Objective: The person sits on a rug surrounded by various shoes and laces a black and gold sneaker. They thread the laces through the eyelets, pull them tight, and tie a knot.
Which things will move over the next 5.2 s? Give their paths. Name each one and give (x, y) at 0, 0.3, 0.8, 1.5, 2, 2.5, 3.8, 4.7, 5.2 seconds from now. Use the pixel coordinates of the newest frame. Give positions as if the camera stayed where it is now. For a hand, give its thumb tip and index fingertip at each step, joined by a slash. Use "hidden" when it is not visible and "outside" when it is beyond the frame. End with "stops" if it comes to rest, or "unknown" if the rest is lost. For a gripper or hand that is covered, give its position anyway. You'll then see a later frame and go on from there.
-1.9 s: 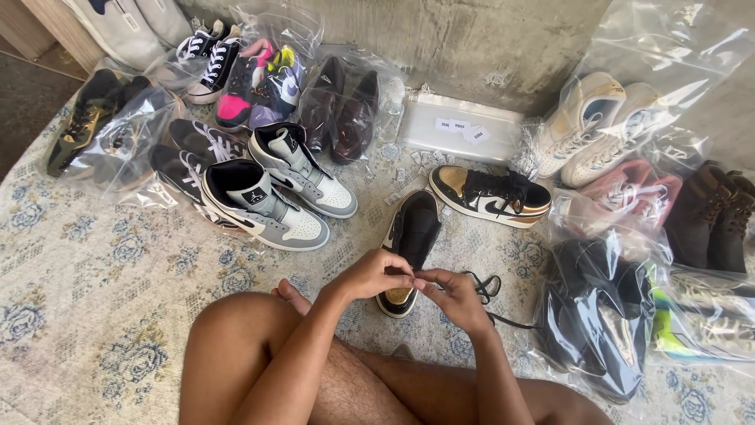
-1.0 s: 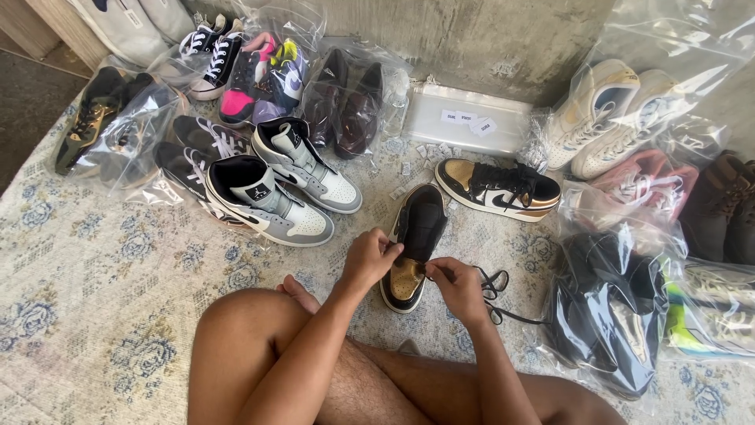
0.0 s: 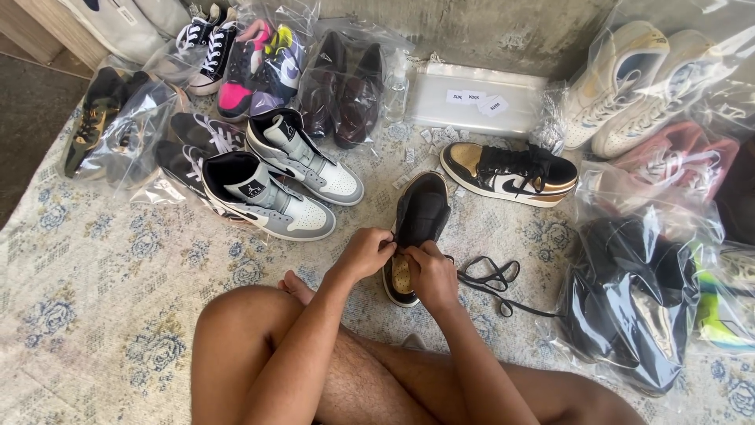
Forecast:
black shoelace: (484, 279) (485, 278) (486, 278) (484, 277) (479, 278) (402, 256) (402, 263) (453, 268) (446, 272)
left hand: (391, 246)/(391, 245) (391, 246)/(391, 244) (392, 252)/(392, 248) (371, 259)/(371, 258) (323, 243)/(329, 241) (201, 227)/(205, 218) (213, 191)/(206, 188) (397, 253)/(395, 248) (390, 253)/(389, 262)
right hand: (408, 257)/(406, 255) (408, 257)/(406, 255) (406, 256)/(404, 254) (408, 255)/(404, 255) (407, 256)/(403, 254) (411, 254)/(408, 252) (437, 256)/(435, 248) (488, 302)/(496, 286) (523, 275)/(513, 294)

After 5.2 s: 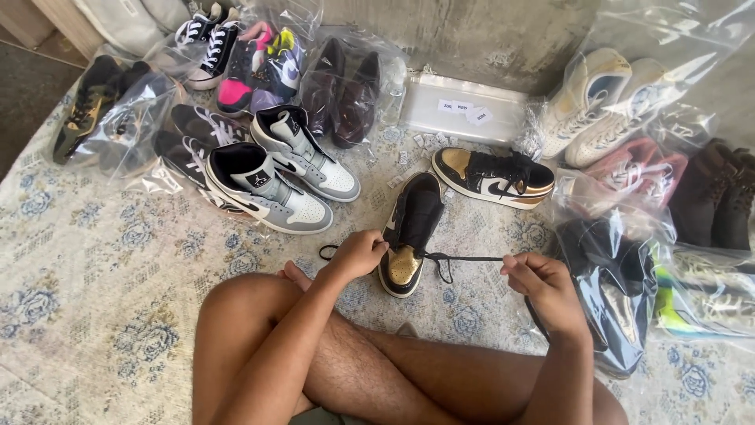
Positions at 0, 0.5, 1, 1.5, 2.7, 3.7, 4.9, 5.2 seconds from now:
black shoelace: (439, 257) (435, 259) (428, 259) (408, 247) (411, 240) (411, 256) (418, 278) (417, 280)
left hand: (383, 244)/(381, 253) (357, 212)/(361, 200) (414, 253)/(423, 235) (403, 230)/(404, 201) (415, 235)/(423, 213) (416, 240)/(421, 235) (418, 251)/(422, 247) (419, 254)/(424, 251)
right hand: (509, 259)/(500, 276) (576, 267)/(563, 294) (455, 253)/(444, 234) (412, 258)/(411, 252) (417, 253)/(413, 247) (420, 253)/(415, 260) (416, 259)/(415, 260) (416, 265)/(412, 263)

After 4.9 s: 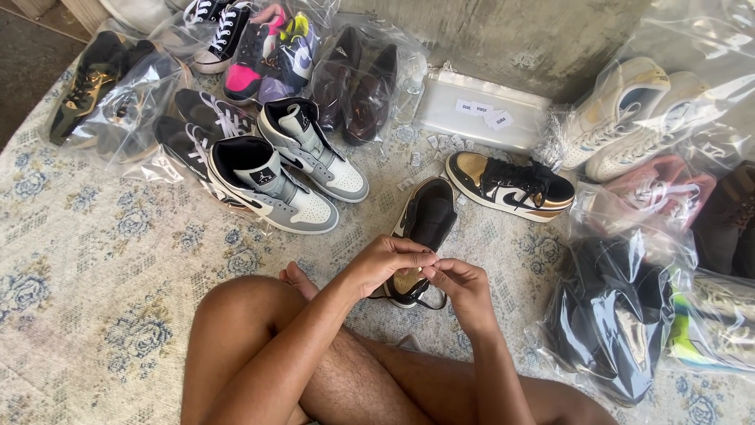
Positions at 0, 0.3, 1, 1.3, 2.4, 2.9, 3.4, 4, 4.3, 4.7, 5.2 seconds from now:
black shoelace: (427, 289) (425, 292) (452, 271) (465, 282) (454, 272) (439, 269) (442, 271) (455, 273) (453, 274) (458, 262) (497, 264)
left hand: (430, 262)/(433, 257) (430, 265)/(435, 261) (445, 292)/(446, 308) (449, 299)/(433, 319) (441, 277)/(432, 302) (442, 274)/(433, 302) (435, 273)/(431, 293) (443, 272)/(433, 225) (437, 274)/(407, 225) (434, 277)/(410, 229) (433, 273)/(411, 230)
right hand: (426, 270)/(425, 271) (426, 275)/(422, 272) (479, 245)/(467, 244) (532, 242)/(523, 238) (498, 246)/(495, 251) (451, 264)/(431, 260) (443, 277)/(444, 289) (461, 248)/(452, 271) (454, 247)/(447, 270) (474, 230)/(461, 252) (577, 249)/(563, 279)

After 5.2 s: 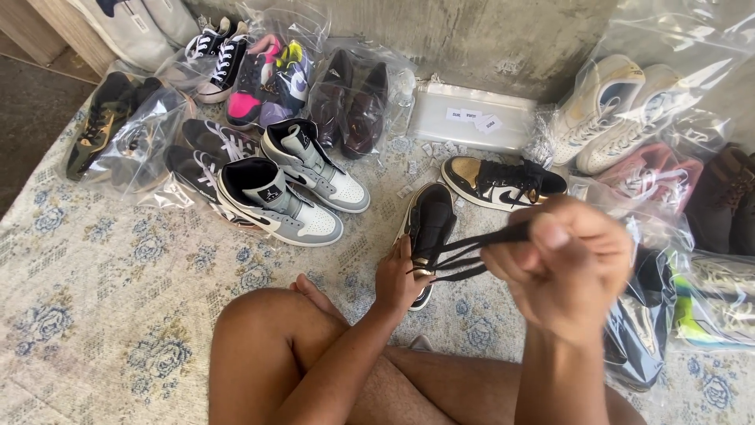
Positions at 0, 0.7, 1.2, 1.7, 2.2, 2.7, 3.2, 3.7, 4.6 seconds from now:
black shoelace: (474, 250) (489, 240) (492, 261) (462, 301) (448, 286) (448, 293) (444, 307) stops
left hand: (433, 278)/(408, 237) (418, 266)/(413, 246) (420, 274)/(409, 244) (401, 268)/(396, 266) (396, 255)/(394, 245) (398, 260)/(401, 260) (396, 256)/(397, 261) (394, 259)/(393, 263) (400, 263)/(403, 255)
right hand: (543, 230)/(533, 259) (571, 208)/(563, 244) (599, 254)/(603, 289) (495, 321)/(512, 352) (444, 263)/(440, 254) (433, 311)/(449, 315) (428, 271)/(430, 260) (425, 264)/(425, 262) (431, 274)/(440, 263)

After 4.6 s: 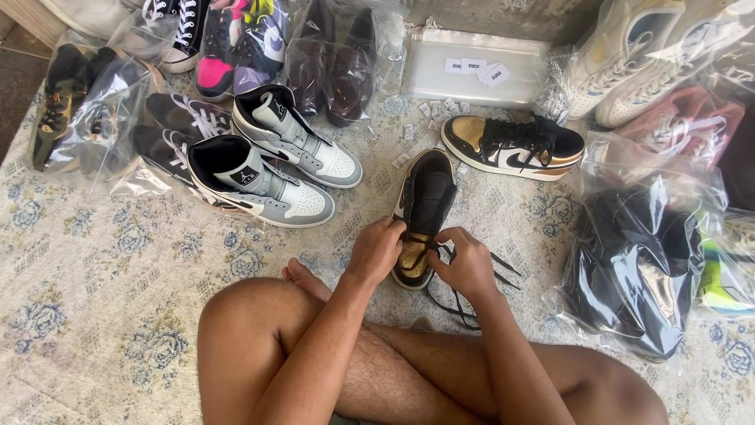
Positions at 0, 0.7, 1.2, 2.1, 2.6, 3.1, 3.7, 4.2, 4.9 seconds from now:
left hand: (398, 242)/(401, 233) (397, 238)/(396, 232) (392, 241)/(387, 242) (388, 228)/(388, 234) (392, 233)/(389, 236) (391, 232)/(386, 235) (392, 234)/(388, 236) (398, 235)/(392, 234) (400, 239)/(398, 233)
right hand: (431, 254)/(440, 242) (434, 248)/(437, 246) (434, 247)/(437, 247) (437, 245)/(437, 246) (440, 244)/(437, 249) (438, 240)/(431, 251) (442, 244)/(438, 249) (453, 244)/(444, 249) (446, 236)/(439, 256)

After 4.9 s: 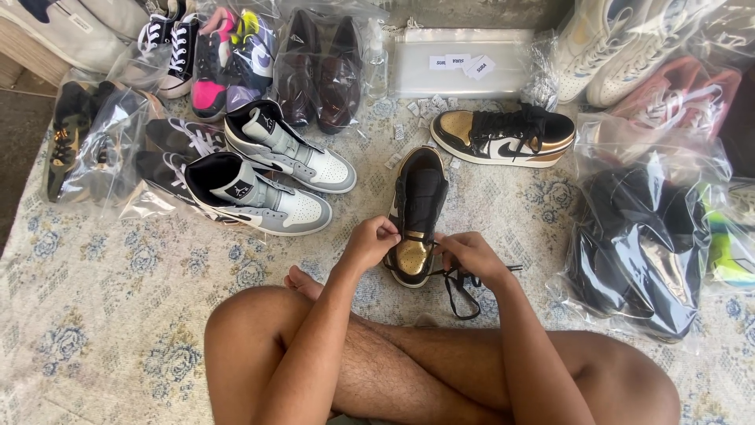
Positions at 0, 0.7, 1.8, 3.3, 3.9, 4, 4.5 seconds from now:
black shoelace: (455, 281) (454, 278) (454, 274) (426, 224) (417, 210) (415, 206) (377, 213)
left hand: (397, 241)/(395, 236) (393, 241)/(391, 236) (397, 241)/(397, 241) (435, 243)/(398, 213) stops
right hand: (440, 234)/(435, 255) (437, 250)/(433, 244) (451, 246)/(474, 259) (434, 112)/(463, 193) (430, 68)/(478, 163) (415, 74)/(461, 169) (331, 93)/(398, 186)

